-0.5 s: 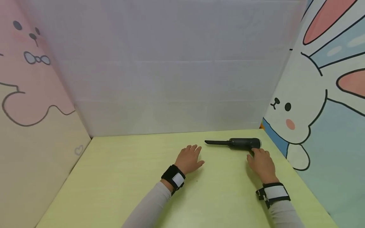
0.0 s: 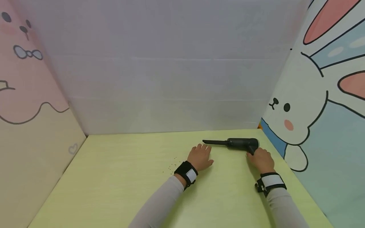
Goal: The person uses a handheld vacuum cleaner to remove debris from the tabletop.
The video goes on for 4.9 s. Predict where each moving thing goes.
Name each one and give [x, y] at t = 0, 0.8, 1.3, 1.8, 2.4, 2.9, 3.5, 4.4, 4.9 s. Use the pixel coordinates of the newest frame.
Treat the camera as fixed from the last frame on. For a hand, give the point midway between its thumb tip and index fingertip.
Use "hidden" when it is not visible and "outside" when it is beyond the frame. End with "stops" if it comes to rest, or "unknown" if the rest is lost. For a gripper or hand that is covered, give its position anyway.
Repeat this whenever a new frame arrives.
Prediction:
black handheld vacuum cleaner: [240, 143] [241, 143] [243, 150] [247, 158] [242, 156] [238, 153] [236, 155] [238, 159] [239, 162]
left hand: [211, 154] [219, 150] [220, 155] [224, 164] [219, 163] [216, 161] [215, 163] [214, 166] [215, 170]
right hand: [253, 155] [257, 154] [259, 162] [264, 170] [258, 169] [255, 165] [254, 165] [256, 170] [257, 172]

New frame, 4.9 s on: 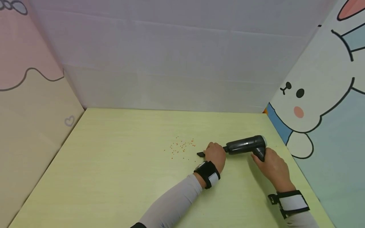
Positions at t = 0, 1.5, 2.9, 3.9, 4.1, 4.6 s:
black handheld vacuum cleaner: [241, 146] [241, 151] [240, 144] [237, 142] stops
left hand: [216, 153] [215, 158] [215, 147] [213, 145] stops

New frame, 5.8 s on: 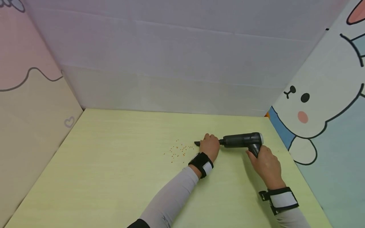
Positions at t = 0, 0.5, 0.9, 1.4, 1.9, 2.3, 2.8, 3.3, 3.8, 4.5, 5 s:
black handheld vacuum cleaner: [238, 141] [238, 142] [238, 142] [238, 144] [236, 140] [235, 140] [235, 141] [235, 145] [234, 150] [231, 150] [231, 149]
left hand: [213, 144] [213, 144] [213, 145] [213, 147] [211, 143] [210, 142] [210, 143] [209, 147] [208, 154] [205, 155] [204, 154]
right hand: [253, 154] [254, 156] [253, 156] [254, 157] [251, 154] [249, 153] [250, 154] [250, 158] [251, 161] [248, 162] [248, 161]

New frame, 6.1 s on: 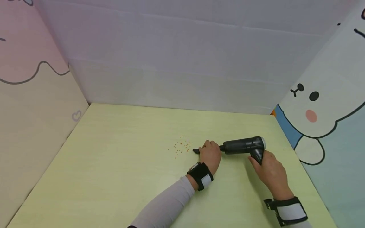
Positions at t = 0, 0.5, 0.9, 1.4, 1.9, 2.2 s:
black handheld vacuum cleaner: [239, 146] [239, 142] [237, 137] stops
left hand: [213, 149] [213, 143] [212, 139] stops
right hand: [256, 159] [255, 155] [253, 151] stops

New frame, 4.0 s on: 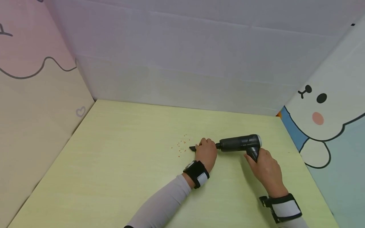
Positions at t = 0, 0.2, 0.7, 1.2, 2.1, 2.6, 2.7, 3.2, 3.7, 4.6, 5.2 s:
black handheld vacuum cleaner: [236, 144] [235, 145] [233, 144] [231, 146] [237, 144] [238, 138] [237, 138] [235, 139] [234, 139] [231, 137] [227, 135]
left hand: [209, 147] [209, 148] [207, 147] [206, 150] [212, 147] [213, 140] [213, 140] [211, 140] [210, 141] [208, 139] [203, 138]
right hand: [251, 157] [251, 158] [249, 157] [248, 159] [253, 158] [253, 152] [253, 152] [251, 152] [248, 152] [246, 150] [242, 147]

